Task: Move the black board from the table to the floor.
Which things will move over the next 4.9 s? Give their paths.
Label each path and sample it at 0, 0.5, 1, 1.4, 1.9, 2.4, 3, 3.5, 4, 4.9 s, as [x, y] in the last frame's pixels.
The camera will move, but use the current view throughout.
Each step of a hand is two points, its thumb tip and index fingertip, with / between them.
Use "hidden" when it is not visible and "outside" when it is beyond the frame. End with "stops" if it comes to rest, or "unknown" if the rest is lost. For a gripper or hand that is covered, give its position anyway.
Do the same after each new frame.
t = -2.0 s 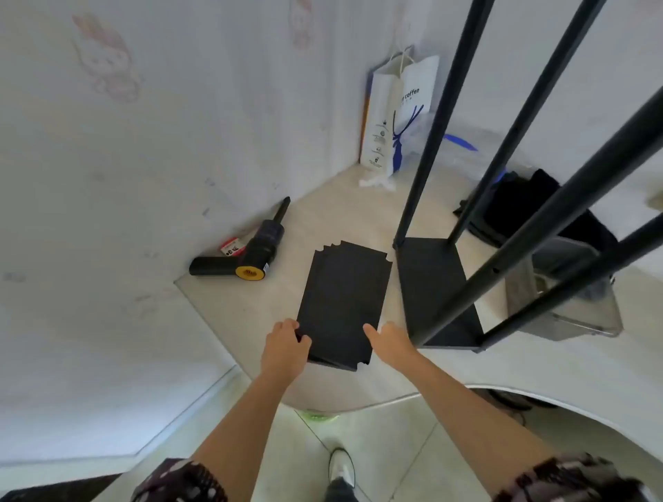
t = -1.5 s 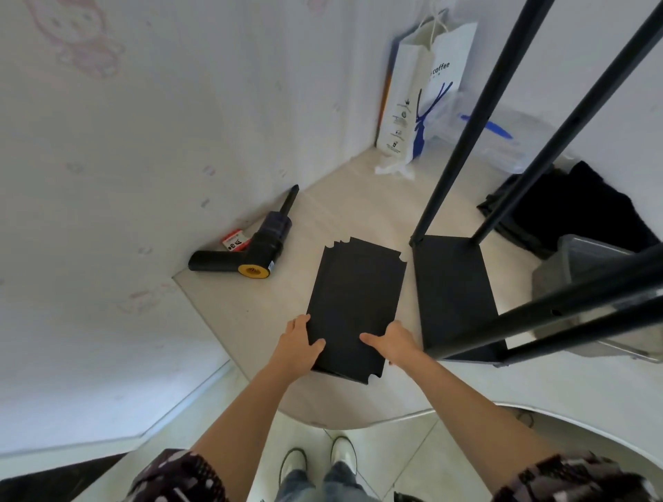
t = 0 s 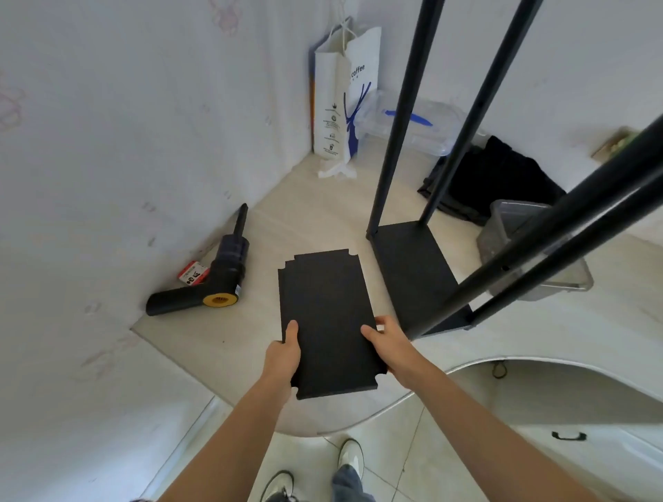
stack of black shelf boards: [327, 323] [302, 372] outside outside outside outside outside outside outside outside
left hand: [291, 323]/[298, 347] [267, 367]/[263, 372] outside/[324, 442] outside outside outside outside outside outside outside
right hand: [364, 325]/[367, 321] [337, 401]/[348, 391] outside outside outside outside outside outside outside outside

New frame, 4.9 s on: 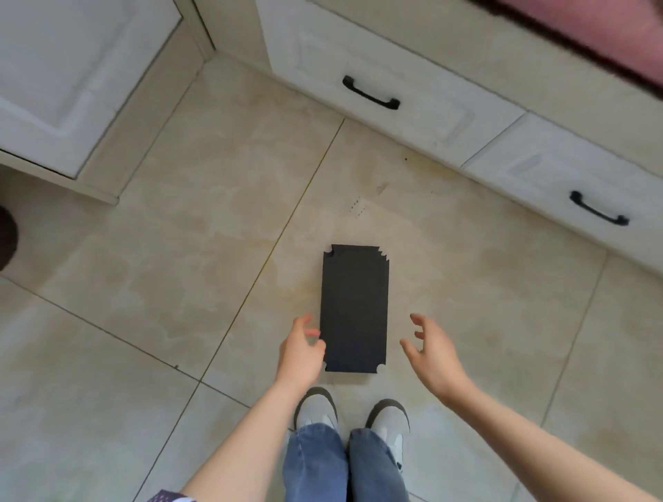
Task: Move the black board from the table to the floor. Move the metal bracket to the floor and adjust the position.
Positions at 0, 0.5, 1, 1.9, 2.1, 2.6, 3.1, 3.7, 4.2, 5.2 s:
left hand: [318, 340]/[309, 313] outside unknown
right hand: [403, 338]/[412, 315] outside/[473, 375] unknown

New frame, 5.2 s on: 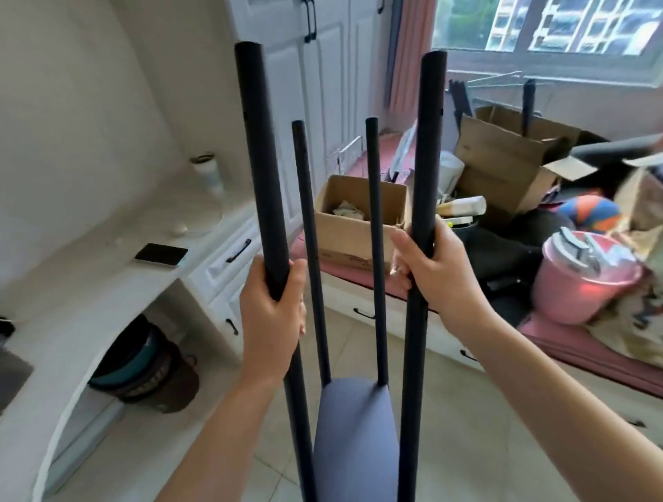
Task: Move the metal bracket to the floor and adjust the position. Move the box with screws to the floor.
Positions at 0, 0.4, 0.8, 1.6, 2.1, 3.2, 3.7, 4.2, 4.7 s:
black four-post metal bracket: [350, 316] [437, 337] [493, 374] [498, 406] [479, 406] [477, 421] [469, 411] stops
left hand: [300, 260]/[296, 279] [413, 290]/[406, 301] [480, 328]/[473, 342] [483, 406]/[485, 403] [469, 419]/[468, 415] [472, 463]/[464, 447] [462, 460]/[469, 445] [339, 461]/[347, 454] [159, 497]/[163, 485]
right hand: [393, 230]/[404, 237] [488, 295]/[499, 297] [550, 355]/[559, 353] [544, 420]/[538, 410] [525, 439]/[520, 422] [522, 471]/[521, 460] [539, 449]/[531, 440] [391, 428]/[384, 422] [227, 426]/[223, 422]

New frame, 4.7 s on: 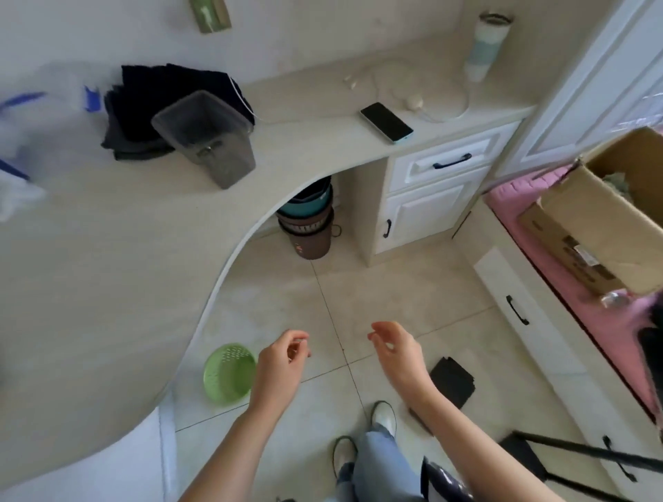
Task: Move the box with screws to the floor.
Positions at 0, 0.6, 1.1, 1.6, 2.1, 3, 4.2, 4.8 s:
translucent gray box with screws: [207, 137] [207, 137] [207, 137] [218, 148] [219, 160] [257, 160] [432, 291] [545, 408]
left hand: [301, 343]/[310, 340] [241, 236]/[242, 227] [168, 152]/[161, 148] [170, 101]/[160, 92] [174, 111]/[170, 120] [199, 124]/[199, 127] [393, 233]/[391, 233] [542, 325]/[542, 324]
right hand: [376, 334]/[372, 326] [305, 201]/[299, 201] [252, 148]/[251, 153] [230, 142]/[228, 154] [240, 136]/[237, 147] [288, 127]/[289, 131] [501, 291]/[504, 302] [658, 487]/[644, 485]

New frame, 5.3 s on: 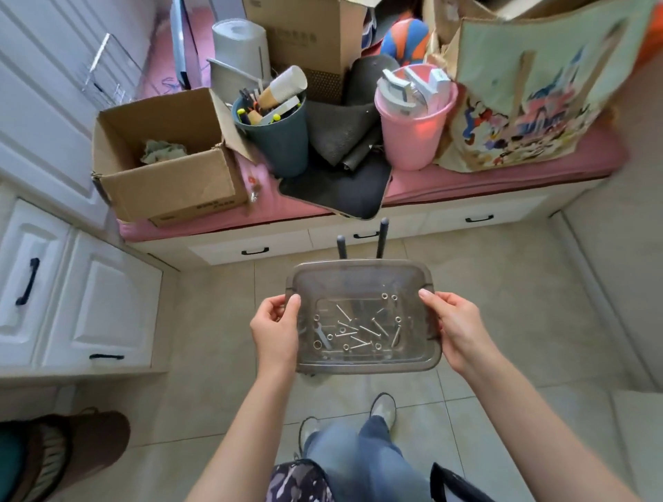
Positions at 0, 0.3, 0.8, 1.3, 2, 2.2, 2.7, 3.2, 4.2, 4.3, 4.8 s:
translucent gray box with screws: [363, 317] [412, 287] [488, 260] [568, 277] [469, 323] [458, 326] [444, 322] [442, 320] [442, 329] [443, 327] [437, 314]
left hand: [294, 296]/[293, 299] [345, 261]/[346, 264] [424, 228]/[425, 231] [516, 262]/[510, 254] [439, 315]/[436, 301] [428, 317]/[429, 302] [416, 309]/[421, 294] [422, 310]/[411, 296] [428, 340]/[423, 321] [428, 338]/[424, 319] [421, 323]/[415, 307]
right hand: [418, 292]/[421, 298] [467, 271]/[470, 276] [541, 257]/[546, 262] [608, 273]/[619, 277] [495, 325]/[498, 326] [481, 329]/[483, 332] [466, 324]/[470, 327] [462, 329]/[464, 328] [453, 344]/[454, 347] [453, 341]/[455, 343] [448, 329]/[449, 331]

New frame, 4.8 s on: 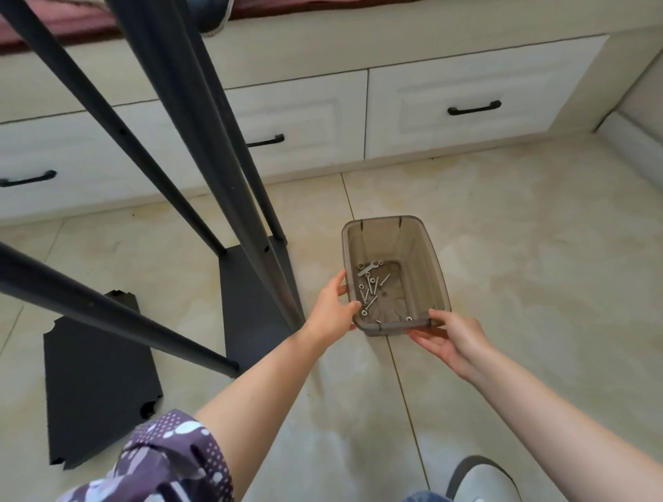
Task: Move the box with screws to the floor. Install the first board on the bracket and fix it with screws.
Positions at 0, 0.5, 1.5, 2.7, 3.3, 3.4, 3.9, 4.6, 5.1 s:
black four-post metal bracket: [186, 228] [186, 228] [207, 217] [220, 203] [208, 196] [209, 194] [178, 220] [126, 244] [129, 253]
left hand: [356, 302]/[343, 265] [345, 323]/[338, 288] [21, 286]/[3, 236] [252, 306]/[241, 252] outside outside outside outside outside
right hand: [426, 317]/[428, 320] [440, 300]/[437, 313] [203, 224]/[238, 200] [99, 164]/[92, 72] [172, 193]/[132, 150] [181, 187]/[155, 149] [167, 135]/[153, 110] [264, 82]/[285, 58] [233, 333]/[246, 333]

